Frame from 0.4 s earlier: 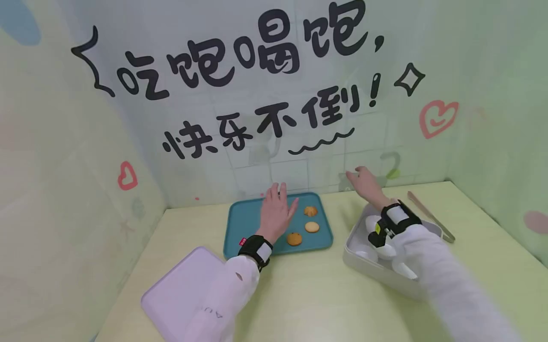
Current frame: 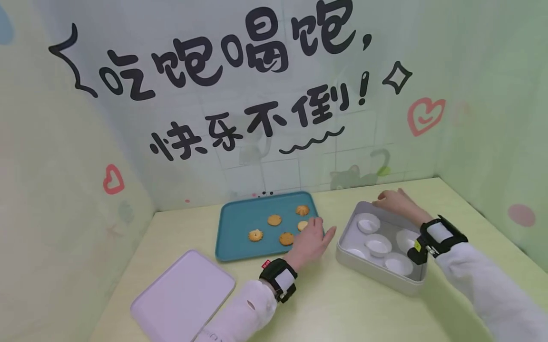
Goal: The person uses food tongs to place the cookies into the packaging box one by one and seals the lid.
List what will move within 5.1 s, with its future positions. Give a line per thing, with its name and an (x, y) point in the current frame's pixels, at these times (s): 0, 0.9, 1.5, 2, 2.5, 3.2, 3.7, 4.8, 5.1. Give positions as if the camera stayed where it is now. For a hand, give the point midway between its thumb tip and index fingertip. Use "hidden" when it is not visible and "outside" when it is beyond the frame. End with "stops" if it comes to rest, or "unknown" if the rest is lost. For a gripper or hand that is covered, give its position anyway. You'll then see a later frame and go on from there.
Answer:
square lavender packaging box: (383, 247) (379, 254) (356, 272) (350, 276) (329, 285) (318, 287) stops
pink food tongs: (409, 209) (409, 209) (409, 209) (409, 209) (409, 209) (409, 209) (408, 208) (354, 208) (331, 215)
left hand: (321, 225) (324, 246) (299, 252) (296, 265) (277, 263) (270, 265) stops

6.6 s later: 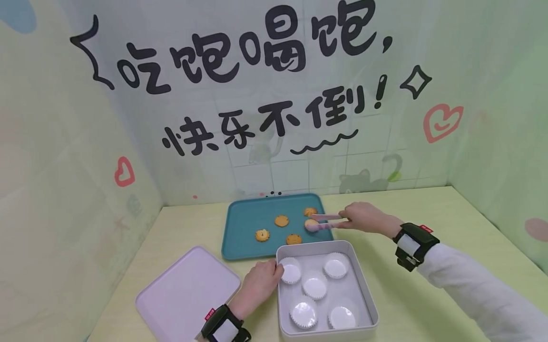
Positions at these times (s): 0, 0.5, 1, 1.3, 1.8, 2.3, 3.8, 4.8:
pink food tongs: (337, 221) (329, 244) (317, 260) (317, 260) (336, 223) (337, 211) (333, 212) (362, 248)
pale round cookie: (312, 224) (299, 250) (291, 268) stops
ridged swirl cookie: (310, 212) (310, 212) (310, 212) (310, 212) (310, 212) (310, 212) (312, 214) (332, 249)
right hand: (337, 224) (334, 245) (320, 259) (319, 257) (337, 226) (335, 216) (331, 216) (364, 251)

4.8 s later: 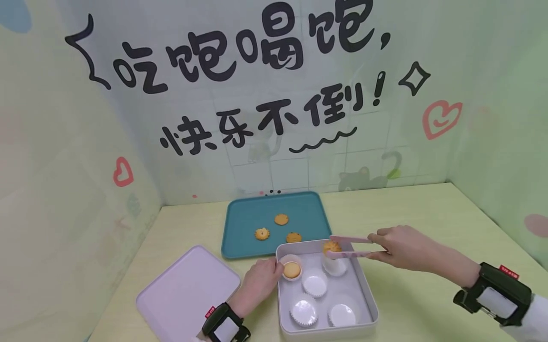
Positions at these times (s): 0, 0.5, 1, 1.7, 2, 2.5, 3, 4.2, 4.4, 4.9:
pink food tongs: (360, 247) (359, 257) (350, 237) (313, 227) (312, 229) (310, 231) (310, 232) (343, 263) (344, 272) (340, 276)
ridged swirl cookie: (331, 248) (334, 258) (334, 263) stops
golden-brown patterned cookie: (294, 237) (294, 237) (294, 237) (294, 237) (294, 237) (294, 237) (290, 237) (316, 268) (317, 278) (314, 281)
right hand: (363, 249) (362, 258) (354, 242) (316, 228) (314, 229) (311, 232) (312, 232) (347, 260) (345, 268) (341, 271)

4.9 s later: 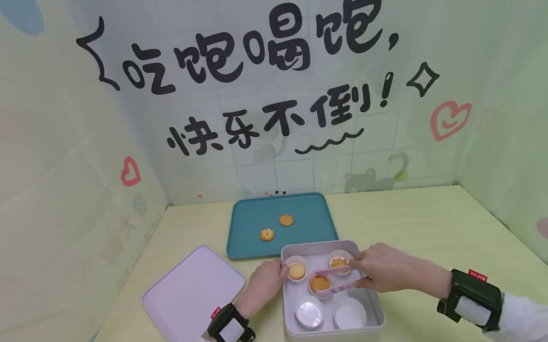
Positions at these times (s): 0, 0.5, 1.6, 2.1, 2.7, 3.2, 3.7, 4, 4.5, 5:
pink food tongs: (346, 278) (340, 259) (304, 214) (303, 215) (302, 215) (312, 211) (336, 245) (340, 285) (335, 300) (329, 267)
flat golden cookie: (286, 220) (286, 220) (286, 220) (286, 220) (286, 218) (290, 215) (306, 251) (310, 293) (310, 310) (308, 316)
right hand: (347, 273) (343, 257) (307, 214) (305, 214) (304, 214) (317, 215) (339, 247) (342, 278) (338, 294) (332, 263)

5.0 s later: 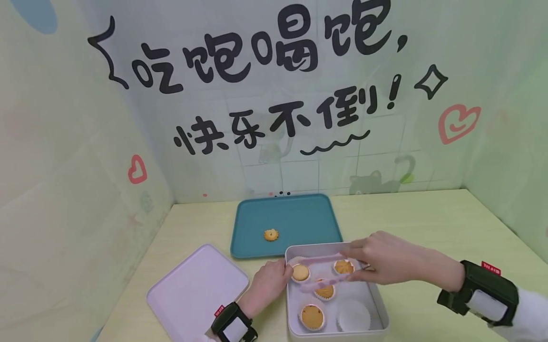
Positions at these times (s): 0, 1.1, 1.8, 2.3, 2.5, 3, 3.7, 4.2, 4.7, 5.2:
pink food tongs: (334, 269) (290, 224) (284, 226) (284, 227) (287, 225) (318, 213) (368, 259) (383, 300) (379, 305) (380, 279)
golden flower-shaped cookie: (271, 235) (271, 235) (271, 235) (270, 232) (272, 230) (295, 217) (338, 262) (353, 308) (352, 317) (351, 317)
right hand: (337, 265) (295, 226) (287, 227) (287, 226) (291, 224) (324, 217) (373, 261) (388, 298) (383, 304) (384, 277)

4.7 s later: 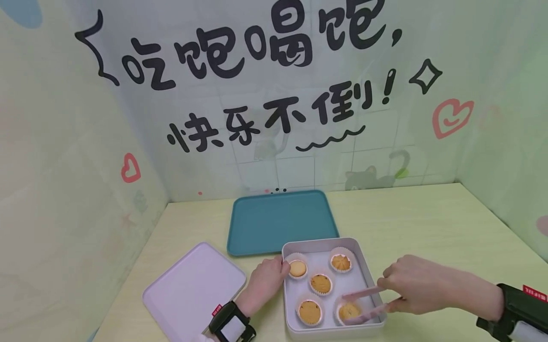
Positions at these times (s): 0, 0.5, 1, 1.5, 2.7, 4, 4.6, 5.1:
pink food tongs: (375, 300) (376, 274) (393, 208) (387, 209) (385, 210) (389, 219) stops
left hand: (281, 263) (281, 263) (281, 263) (282, 263) (281, 263) (231, 264) (177, 302) unknown
right hand: (379, 298) (380, 272) (387, 217) (379, 204) (371, 217) (353, 254) stops

